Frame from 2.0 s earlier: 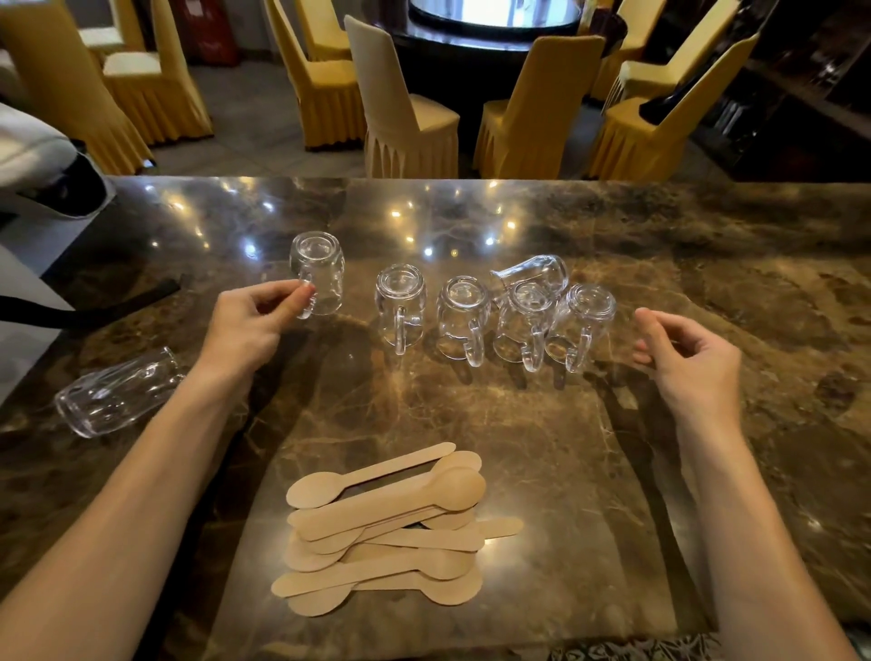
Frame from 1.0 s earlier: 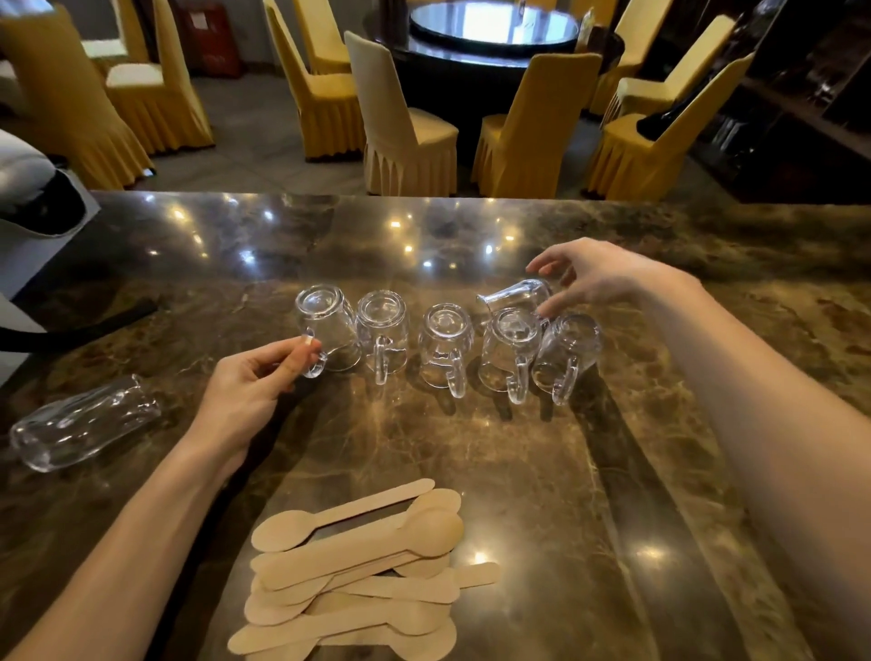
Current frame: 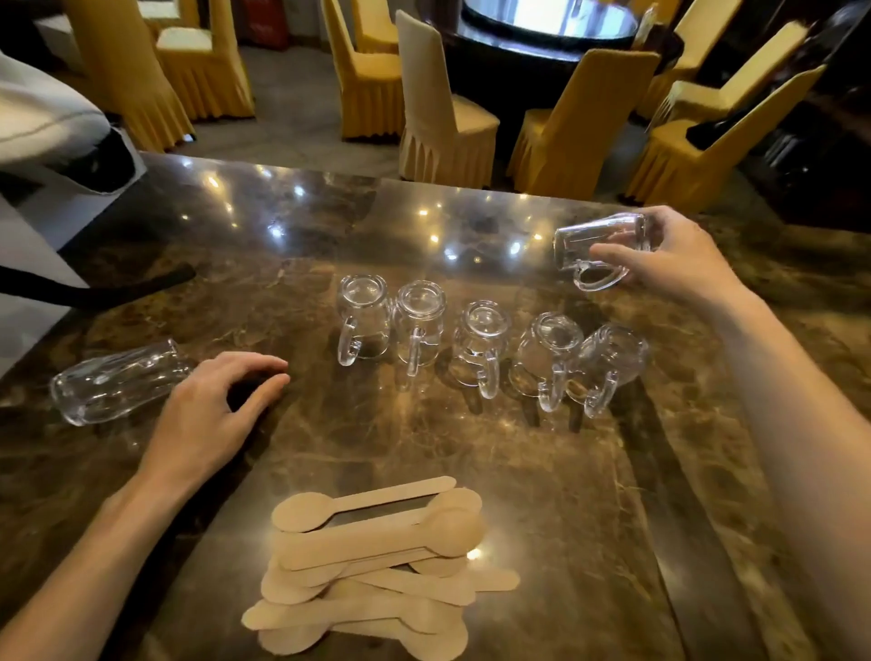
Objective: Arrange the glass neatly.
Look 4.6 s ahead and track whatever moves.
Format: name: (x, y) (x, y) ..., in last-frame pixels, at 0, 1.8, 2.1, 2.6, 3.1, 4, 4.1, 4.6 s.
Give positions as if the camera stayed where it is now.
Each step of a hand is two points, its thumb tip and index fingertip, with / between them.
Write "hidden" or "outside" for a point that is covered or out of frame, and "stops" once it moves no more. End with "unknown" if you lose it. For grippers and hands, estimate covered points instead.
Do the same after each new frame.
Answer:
small clear glass mug: (120, 383) (120, 383) (127, 382) (136, 376) (165, 353) (260, 344) (252, 349) (260, 332)
small clear glass mug: (602, 247) (666, 382) stops
left hand: (287, 387)/(287, 361) (153, 397)/(108, 342) (84, 382)/(61, 379) (129, 384)/(97, 358) (167, 385)/(158, 313) (246, 370)/(290, 325) (270, 364)/(282, 314) (310, 375)/(306, 344)
right hand: (593, 246)/(628, 211) (538, 442)/(535, 403) (521, 472)/(516, 439) stops

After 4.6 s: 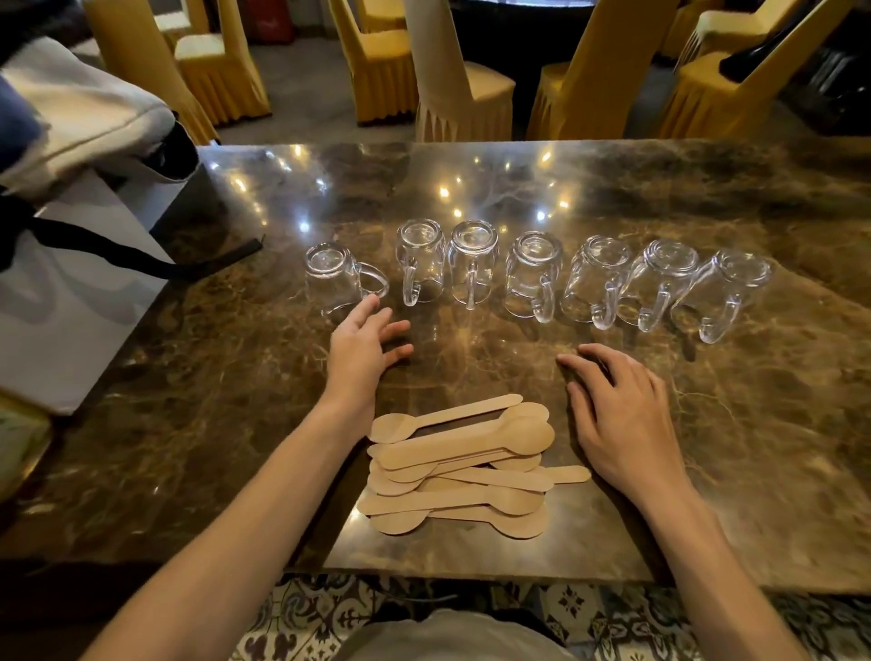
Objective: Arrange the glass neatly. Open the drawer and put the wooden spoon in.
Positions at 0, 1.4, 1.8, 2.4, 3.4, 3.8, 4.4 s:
small clear glass mug: (335, 281) (371, 252) stops
white drawer with black handle: hidden hidden hidden (416, 589) (419, 582) (419, 596) outside
left hand: (382, 315)/(373, 292) (377, 271)/(383, 274) (366, 302)/(362, 286) (327, 415)/(309, 368) stops
right hand: (575, 387)/(568, 359) (576, 388)/(569, 360) (575, 386)/(568, 358) (592, 382)/(586, 356) (452, 596)/(431, 571) (447, 608)/(430, 619) outside

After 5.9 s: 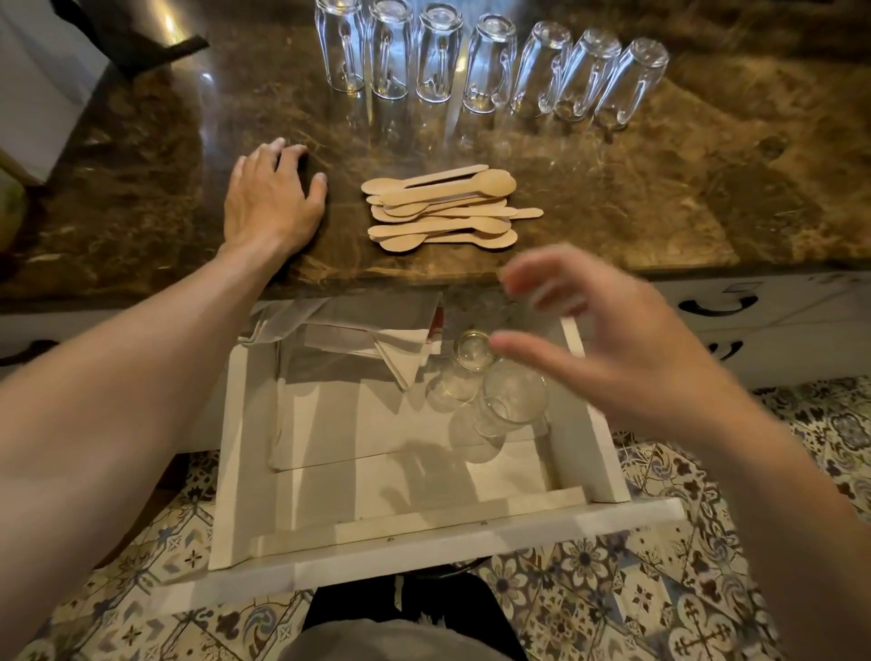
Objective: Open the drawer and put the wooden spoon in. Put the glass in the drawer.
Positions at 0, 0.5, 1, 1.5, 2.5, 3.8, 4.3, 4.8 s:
bunch of wooden spoons: (444, 209) (441, 212) (440, 215) (434, 208) (447, 471) (498, 460) stops
left hand: (321, 170)/(297, 142) (322, 170)/(296, 142) (324, 169)/(298, 141) (322, 168)/(298, 142) (325, 171)/(298, 142) (320, 170)/(297, 145) (318, 84)/(314, 83) (350, 47)/(343, 51)
right hand: (487, 350)/(488, 286) (450, 246)/(426, 158) (442, 236)/(433, 201) (441, 224)/(443, 196) (440, 493)/(441, 467) (486, 446)/(497, 458) (392, 54)/(393, 62) (374, 47)/(382, 56)

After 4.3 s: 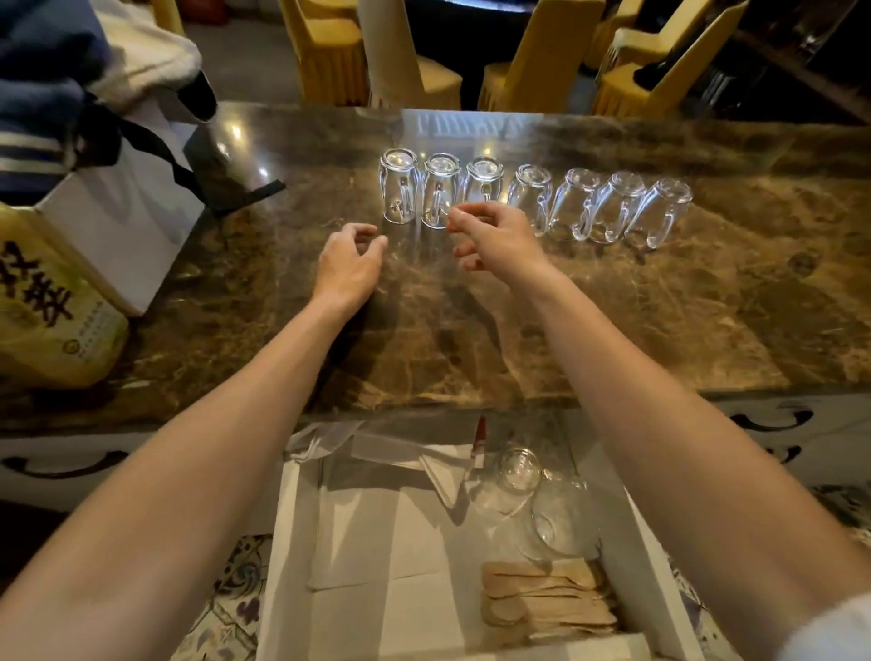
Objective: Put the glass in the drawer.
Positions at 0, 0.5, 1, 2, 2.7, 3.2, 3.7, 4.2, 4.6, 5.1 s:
small clear glass mug: (397, 185) (399, 183) (396, 184) (324, 391) (371, 505) (353, 469) stops
small clear glass mug: (438, 189) (440, 187) (438, 186) (422, 424) (415, 494) (399, 470) (387, 467) stops
left hand: (381, 231)/(376, 226) (407, 196)/(401, 196) (408, 194)/(400, 194) (332, 469)/(337, 449) (381, 543)/(380, 534) (366, 502)/(365, 497) (352, 488)/(349, 486) (359, 488)/(354, 487) (401, 447)/(396, 425) (481, 226)/(475, 213)
right hand: (448, 214)/(447, 216) (429, 196)/(434, 200) (422, 198)/(428, 205) (417, 514)/(417, 498) (404, 540)/(405, 532) (389, 511)/(392, 510) (371, 504)/(375, 499) (370, 505)/(378, 498) (414, 510)/(422, 505) (548, 229)/(554, 220)

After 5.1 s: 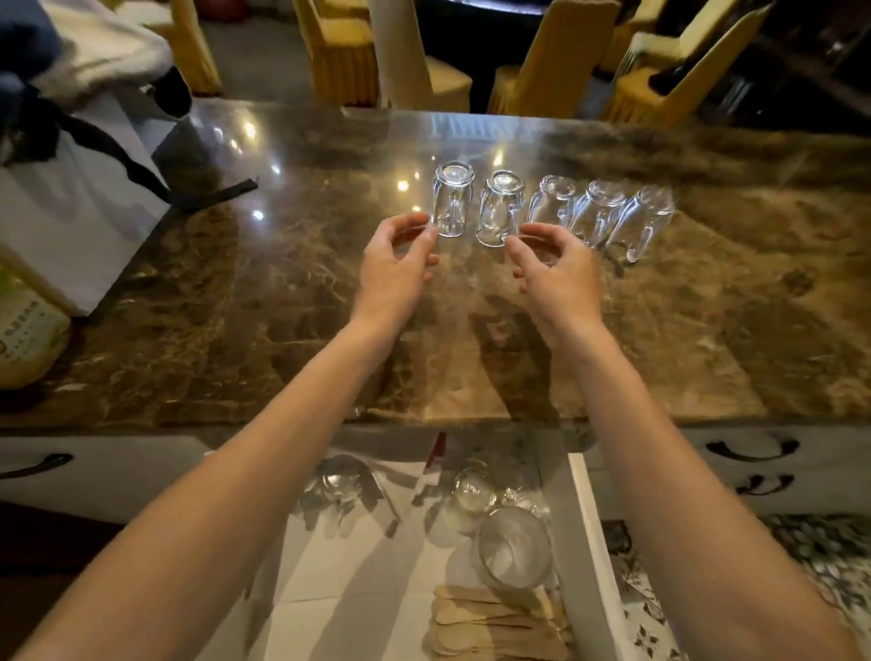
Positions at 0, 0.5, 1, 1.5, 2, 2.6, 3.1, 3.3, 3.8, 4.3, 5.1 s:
small clear glass mug: (452, 198) (452, 194) (452, 194) (426, 188) (327, 219) (259, 483) (300, 538) (298, 552) (299, 542) (292, 546) (290, 545)
small clear glass mug: (499, 207) (499, 206) (497, 203) (491, 193) (445, 219) (339, 494) (360, 530) (355, 546) (353, 546) (341, 534) (341, 538)
left hand: (431, 233)/(428, 220) (458, 209)/(449, 208) (462, 208)/(456, 206) (427, 201)/(424, 198) (328, 268)/(327, 246) (248, 555)/(257, 522) (295, 597)/(297, 581) (297, 599)/(298, 586) (293, 586)/(296, 589) (304, 584)/(299, 587) (323, 613)/(297, 579)
right hand: (505, 239)/(516, 229) (506, 220)/(506, 219) (488, 221)/(489, 220) (476, 219)/(476, 212) (416, 294)/(424, 268) (327, 584)/(328, 561) (346, 605)/(343, 590) (349, 617)/(349, 597) (349, 608)/(347, 589) (324, 600)/(325, 581) (339, 642)/(351, 592)

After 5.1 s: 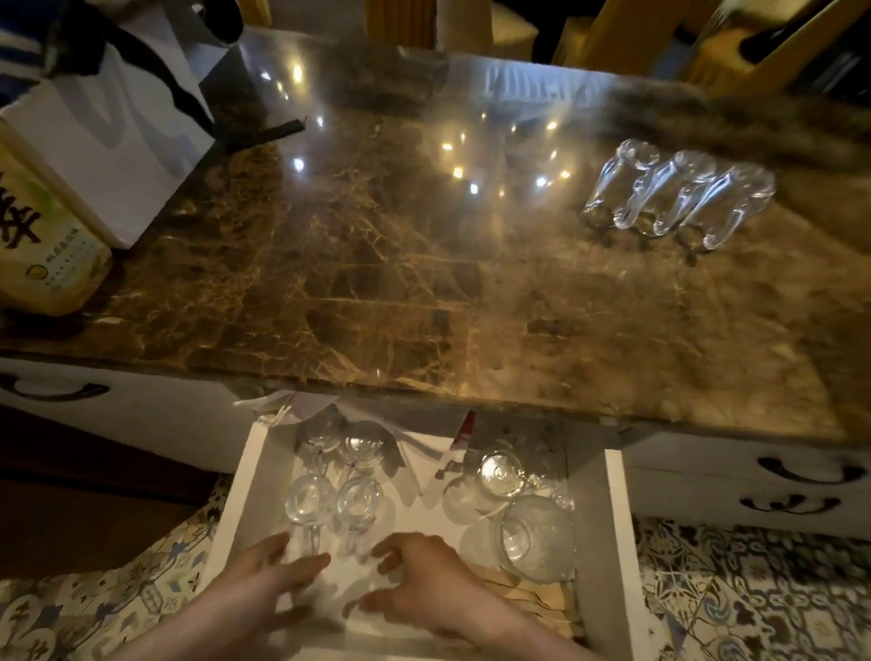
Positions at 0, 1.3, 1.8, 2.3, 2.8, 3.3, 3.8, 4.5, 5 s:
small clear glass mug: (621, 184) (617, 184) (618, 183) (597, 193) (511, 186) (342, 443) (356, 530) (400, 546) (425, 543)
small clear glass mug: (672, 194) (676, 190) (675, 190) (668, 194) (622, 191) (441, 435) (421, 503) (405, 460) (406, 459)
left hand: (340, 578)/(315, 536) (660, 206)/(643, 202) (645, 208)/(636, 202) (625, 216)/(617, 205) (528, 244)/(528, 221) (333, 535)/(342, 505) (334, 618)/(339, 601) (375, 620)/(382, 586) (411, 607)/(421, 584)
right hand: (353, 606)/(367, 557) (667, 205)/(664, 212) (657, 207)/(662, 207) (646, 211)/(647, 215) (589, 235)/(598, 226) (423, 522)/(429, 485) (401, 549)/(405, 547) (391, 501)/(401, 490) (446, 517)/(446, 508)

